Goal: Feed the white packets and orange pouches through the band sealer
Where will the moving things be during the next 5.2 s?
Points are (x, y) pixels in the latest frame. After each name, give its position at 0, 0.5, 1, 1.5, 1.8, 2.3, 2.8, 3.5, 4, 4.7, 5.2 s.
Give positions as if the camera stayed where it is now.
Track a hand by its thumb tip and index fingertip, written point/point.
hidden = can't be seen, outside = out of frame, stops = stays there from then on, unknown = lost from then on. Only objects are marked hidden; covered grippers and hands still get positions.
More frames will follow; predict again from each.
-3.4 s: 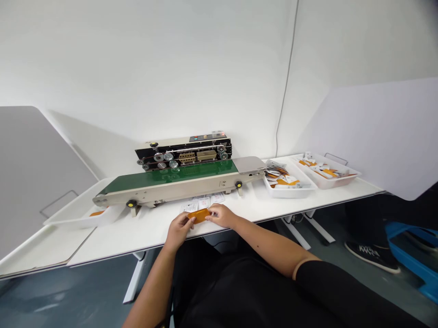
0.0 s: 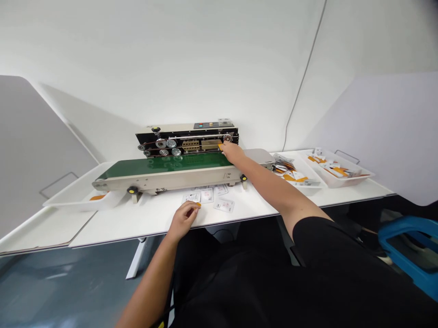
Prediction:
orange pouch: (222, 146) (173, 152) (173, 152) (173, 152) (173, 152) (173, 152) (173, 152) hidden hidden hidden hidden
white packet: (224, 205) (218, 211) (210, 219) (215, 221) (215, 222) (225, 168) (232, 146) (203, 150) stops
left hand: (198, 209)/(200, 210) (199, 209)/(201, 210) (207, 214)/(208, 207) (206, 220)/(209, 211) (207, 219)/(208, 213) (201, 212)/(202, 207) (202, 213)/(202, 207) (200, 212)/(201, 208) (192, 205)/(192, 202) (204, 209)/(203, 197) (205, 212)/(203, 198)
right hand: (224, 151)/(222, 151) (207, 221)/(208, 201) (213, 219)/(206, 215) (209, 225)/(214, 219) (212, 223)/(212, 218) (228, 168)/(226, 167) (233, 149)/(233, 146) (208, 184)/(205, 178) (198, 231)/(193, 214) (200, 218)/(198, 206) (213, 199)/(207, 198)

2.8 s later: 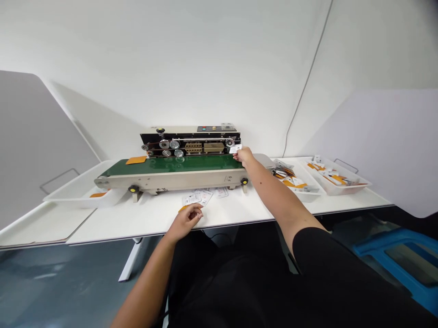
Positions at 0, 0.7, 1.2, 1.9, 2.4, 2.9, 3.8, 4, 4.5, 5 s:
white packet: (235, 149) (210, 152) (210, 152) (210, 152) (210, 152) (210, 152) hidden hidden hidden hidden
white packet: hidden hidden hidden hidden (212, 213) (212, 213) (205, 212) (207, 214) (203, 202) (202, 204)
left hand: (202, 214)/(203, 208) (201, 214)/(201, 210) (193, 206)/(192, 203) (204, 210)/(204, 199) (205, 214)/(204, 200) (206, 214)/(205, 199) (198, 208)/(196, 204) (201, 210)/(200, 208) (199, 209)/(195, 208) (197, 207)/(197, 203)
right hand: (235, 152)/(234, 150) (209, 186)/(206, 179) (198, 232)/(192, 215) (199, 220)/(198, 208) (213, 201)/(207, 200) (212, 201)/(209, 197) (206, 204)/(208, 205) (206, 205)/(208, 205) (205, 206)/(204, 203) (206, 206)/(204, 202)

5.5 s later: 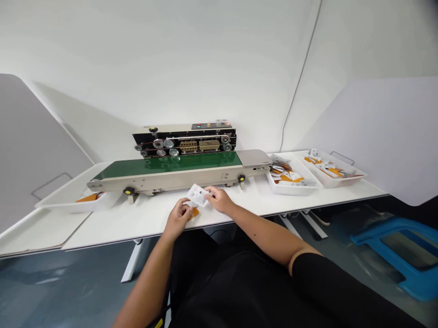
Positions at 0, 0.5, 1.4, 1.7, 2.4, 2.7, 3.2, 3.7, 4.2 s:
orange pouch: (194, 212) (194, 212) (190, 214) (189, 220) (195, 214) (194, 214) (194, 205) (204, 193) (200, 192)
white packet: (198, 195) (237, 137) (207, 148) stops
white packet: (191, 202) (191, 202) (183, 207) (181, 211) (189, 210) (188, 211) (185, 213) (189, 208) (188, 207)
left hand: (193, 207)/(192, 201) (193, 207)/(192, 201) (183, 205)/(182, 202) (182, 204)/(180, 201) (195, 209)/(195, 203) (199, 213)/(199, 212) (197, 209)/(195, 209) (195, 208)/(194, 209) (194, 206)/(194, 202)
right hand: (205, 195)/(202, 192) (239, 143)/(238, 138) (189, 216)/(185, 202) (187, 232)/(181, 218) (194, 206)/(193, 210) (195, 206)/(194, 210) (196, 204)/(196, 202) (206, 189)/(206, 189) (201, 197)/(201, 191)

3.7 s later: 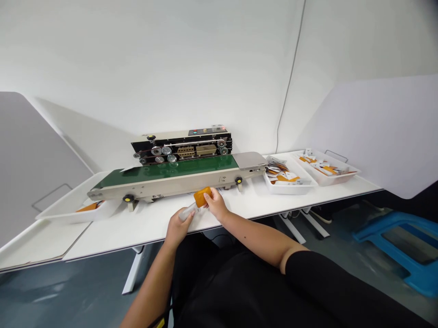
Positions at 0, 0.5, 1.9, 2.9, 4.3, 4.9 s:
orange pouch: (203, 197) (198, 196) (224, 168) (220, 152) (207, 152) (207, 152)
white packet: (188, 212) (187, 210) (189, 212) (188, 213) (192, 215) (197, 216)
right hand: (204, 193)/(205, 193) (200, 201)/(199, 195) (230, 167)/(232, 163) (226, 154)/(223, 153) (196, 211)/(192, 208) (200, 206)/(203, 204)

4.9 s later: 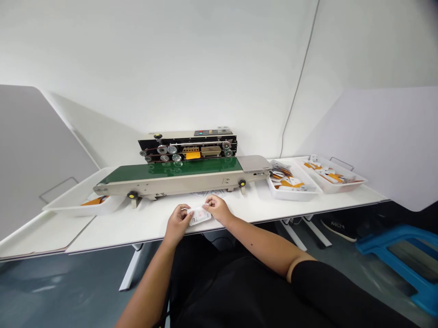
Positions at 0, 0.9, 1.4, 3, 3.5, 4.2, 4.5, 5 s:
white packet: (199, 216) (236, 149) (220, 153) (126, 167) (126, 167) (126, 167) (126, 167) hidden
bunch of white packets and orange pouches: hidden hidden hidden hidden (276, 167) (280, 151) (222, 191) (205, 209)
left hand: (194, 211)/(190, 209) (193, 211)/(190, 206) (193, 211)/(192, 208) (197, 212)/(196, 213) (197, 213)/(197, 214) (198, 213)/(197, 214) (195, 211)/(195, 208) (203, 219)/(205, 207)
right hand: (203, 206)/(206, 204) (236, 152)/(237, 150) (222, 155)/(223, 154) unknown

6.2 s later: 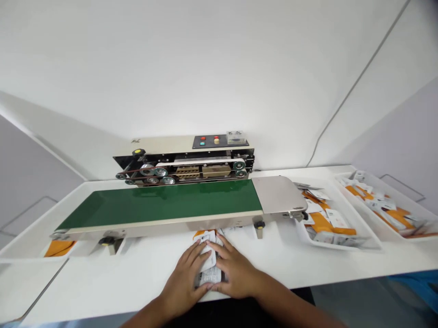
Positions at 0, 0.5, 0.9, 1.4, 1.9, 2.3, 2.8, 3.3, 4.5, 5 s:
bunch of white packets and orange pouches: (209, 258) (221, 253) (223, 257) (226, 289) (222, 291) (223, 291) (209, 324) stops
white packet: hidden hidden hidden hidden hidden (210, 253) (201, 258) (198, 275) hidden (242, 181)
left hand: (209, 285)/(211, 253) (212, 281)/(216, 253) (212, 281)/(215, 253) (213, 281)/(215, 254) (212, 280)/(212, 255) (207, 274)/(210, 254) (188, 271)/(197, 260) (189, 279)/(199, 269) (199, 284)/(203, 270) (199, 282)/(203, 272)
right hand: (210, 295)/(204, 260) (223, 285)/(216, 269) (224, 284)/(217, 268) (224, 277)/(217, 265) (221, 274)/(214, 260) (221, 274)/(213, 252) (214, 287)/(207, 262) (204, 270)/(200, 251) unknown

